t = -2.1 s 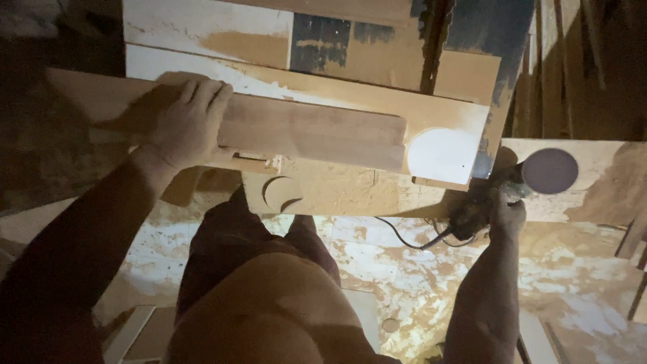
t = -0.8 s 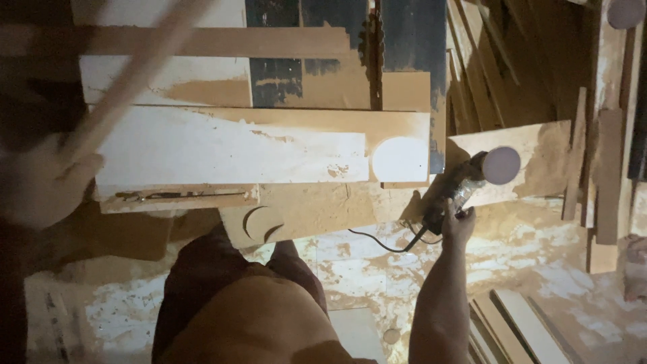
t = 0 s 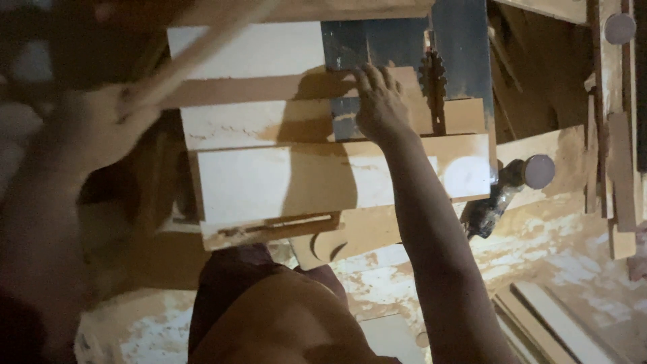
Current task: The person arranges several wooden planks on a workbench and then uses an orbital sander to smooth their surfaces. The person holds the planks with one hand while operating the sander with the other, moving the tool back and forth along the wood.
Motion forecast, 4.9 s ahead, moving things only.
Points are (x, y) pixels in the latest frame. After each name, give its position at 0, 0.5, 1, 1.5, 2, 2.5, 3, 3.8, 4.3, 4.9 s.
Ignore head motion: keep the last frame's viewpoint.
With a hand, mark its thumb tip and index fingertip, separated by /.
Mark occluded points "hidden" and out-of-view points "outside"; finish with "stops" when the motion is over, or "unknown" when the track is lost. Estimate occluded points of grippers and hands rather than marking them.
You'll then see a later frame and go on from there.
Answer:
pair of light wooden planks: (142, 96) (233, 51) (240, 72) (223, 79) stops
light wooden plank: (248, 89) (240, 103) (274, 147) (295, 156) (268, 160) (270, 170) (277, 170) (288, 163) (289, 159) (291, 164)
light wooden plank: hidden hidden hidden (293, 159) (265, 166) (266, 178) (275, 188) (289, 185) (290, 181) (292, 186)
left hand: (152, 112)/(130, 105) (244, 65)/(236, 50) (274, 96)/(262, 62) (214, 151)/(216, 141) (207, 164)/(206, 155) (226, 182)/(214, 166) (225, 176)/(224, 169) (251, 177)/(257, 162) (252, 202)/(262, 163) (265, 205)/(262, 167)
right hand: (369, 109)/(352, 69) (350, 135)/(348, 110) (381, 185)/(385, 161) (385, 164)/(383, 159) (383, 163)/(384, 153) (390, 173)/(391, 162) (378, 183)/(378, 164) (372, 202)/(383, 148) (379, 203)/(394, 152) (400, 200)/(404, 155)

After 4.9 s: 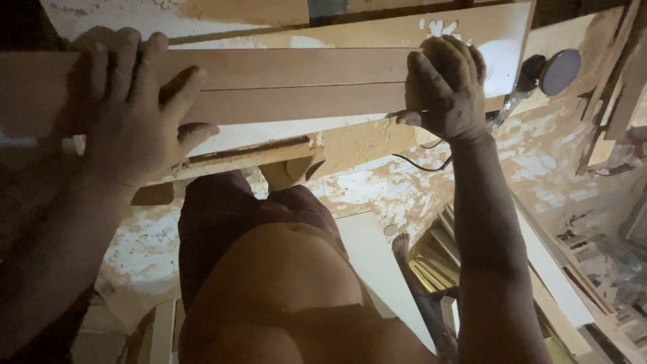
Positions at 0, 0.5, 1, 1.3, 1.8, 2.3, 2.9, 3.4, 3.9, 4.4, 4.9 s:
light wooden plank: (243, 69) (254, 75) (235, 76) (235, 76) (235, 76) (250, 70) (271, 77) (257, 68) (258, 41) (251, 72) (233, 77)
light wooden plank: (248, 105) (259, 110) (240, 119) (254, 114) (242, 115) (256, 107) (286, 114) (278, 118) (278, 118) (278, 118) (219, 129)
left hand: (212, 131)/(196, 73) (223, 141)/(204, 94) unknown
right hand: (401, 126)/(414, 57) (411, 125)/(447, 37) (450, 110)/(479, 59) (453, 107)/(461, 87) (425, 118)/(487, 61) (404, 94)/(418, 37) (402, 119)/(473, 44) (434, 110)/(486, 96) (457, 57)/(485, 48) (430, 62)/(468, 41) (387, 119)/(405, 44)

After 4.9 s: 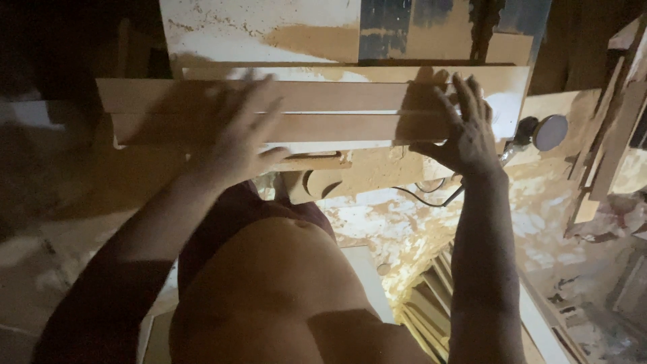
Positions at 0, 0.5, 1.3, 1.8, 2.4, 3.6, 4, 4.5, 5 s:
light wooden plank: (288, 96) (288, 98) (291, 107) (291, 107) (297, 105) (308, 115) (292, 130) (294, 121) (313, 114)
light wooden plank: (291, 127) (300, 119) (303, 113) (316, 120) (329, 124) (352, 128) (336, 140) (333, 140) (373, 147)
left hand: (287, 143)/(280, 102) (310, 140)/(309, 107) (124, 116)/(113, 101) (124, 137)/(122, 123) (170, 146)/(150, 85) (141, 134)/(133, 120) (186, 144)/(170, 137) (353, 136)/(340, 126) (355, 133)/(336, 128)
right hand: (411, 146)/(434, 89) (400, 139)/(415, 92) (454, 131)/(462, 135) (456, 131)/(470, 124) (443, 146)/(462, 95) (453, 125)/(469, 103) (458, 121)/(462, 119) (454, 122)/(464, 119) (471, 178)/(500, 177)

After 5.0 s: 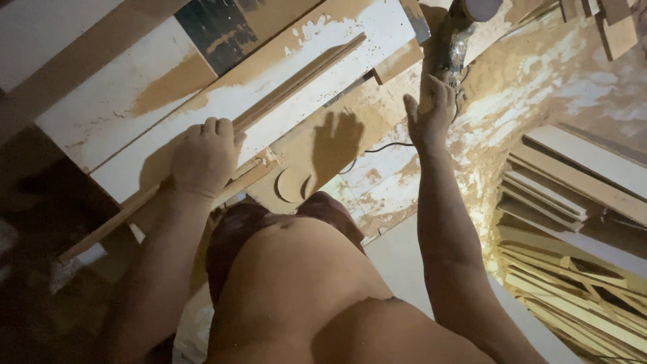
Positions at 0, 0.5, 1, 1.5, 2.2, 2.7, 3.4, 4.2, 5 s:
pair of light wooden planks: (91, 53) (91, 53) (91, 53) (91, 53) (91, 53) (91, 53) (82, 38) (77, 23) (51, 0)
light wooden plank: (222, 136) (220, 141) (219, 155) (209, 149) (135, 106) (84, 54) (88, 36) (84, 21) (57, 5)
light wooden plank: (225, 141) (224, 143) (222, 157) (209, 150) hidden hidden hidden hidden hidden
left hand: (243, 132)/(223, 140) (239, 135)/(224, 138) (232, 160)/(210, 150) (223, 144)/(214, 145) (168, 100)/(135, 72) (126, 68)/(78, 13) (91, 56)/(69, 34) (94, 41)/(74, 9) (45, 5)/outside
right hand: (405, 96)/(428, 75) (436, 66)/(474, 57) (438, 52)/(472, 40) (435, 51)/(467, 45) (436, 132)/(468, 133) (410, 162)/(440, 163) (397, 187)/(423, 193) (387, 197)/(412, 203) (387, 211)/(408, 217)

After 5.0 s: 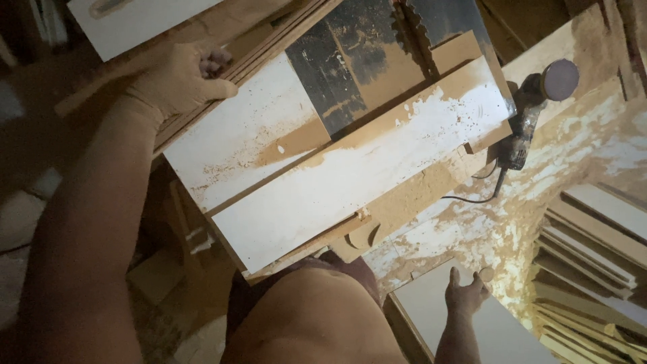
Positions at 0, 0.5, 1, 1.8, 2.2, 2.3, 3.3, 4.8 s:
pair of light wooden planks: (227, 81) (231, 73) (238, 67) (219, 99) stops
light wooden plank: (233, 85) (238, 83) (245, 76) (223, 102) stops
light wooden plank: hidden hidden hidden (212, 27) (208, 48) (208, 50) (308, 153) (236, 108)
dark saw-marked wooden plank: hidden hidden hidden (212, 31) (210, 53) (211, 57) (318, 161) (324, 159)
dark brown wooden plank: hidden hidden hidden (215, 35) (213, 58) (213, 62) (349, 179) (336, 190)
left hand: (234, 89)/(228, 60) (235, 109)/(213, 71) (238, 103)/(216, 65) (189, 58)/(177, 31) (196, 84)/(185, 60) (201, 99)/(192, 73) (294, 194)/(285, 171) (300, 190)/(298, 174)
right hand: (456, 268)/(475, 275) (448, 277)/(465, 286) (444, 279)/(459, 288) (443, 284)/(457, 292) (442, 284)/(457, 289) (446, 279)/(460, 282) (429, 217)/(455, 200) (363, 209)/(367, 178)

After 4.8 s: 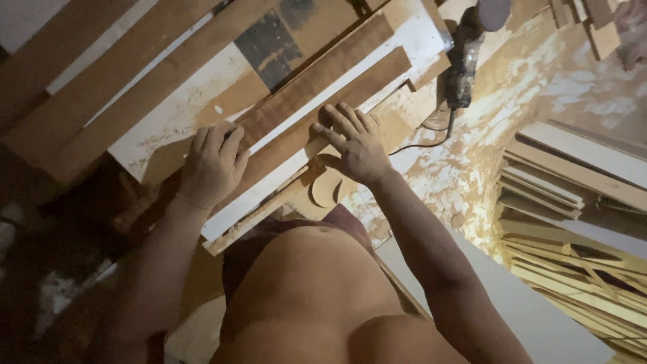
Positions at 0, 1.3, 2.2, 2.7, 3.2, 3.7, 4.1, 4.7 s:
corded disc sander: (467, 53) (465, 52) (470, 131) (469, 152) (401, 151) (349, 141) (306, 153) (285, 163)
dark saw-marked wooden plank: (268, 113) (272, 134) (260, 142) stops
dark brown wooden plank: (286, 145) (287, 156) (276, 160) stops
left hand: (246, 147)/(241, 130) (286, 164)/(275, 145) (448, 215)/(416, 188) (434, 251)/(441, 226) (375, 243)/(363, 211) (260, 197)/(229, 173) (247, 201)/(228, 169) (231, 198)/(229, 193)
right hand: (317, 161)/(314, 126) (455, 83)/(484, 77) (450, 141)/(455, 134) (506, 155)/(449, 126) (410, 149)/(396, 139) (338, 171)/(373, 132) (299, 183)/(324, 141) (286, 192)/(301, 151)

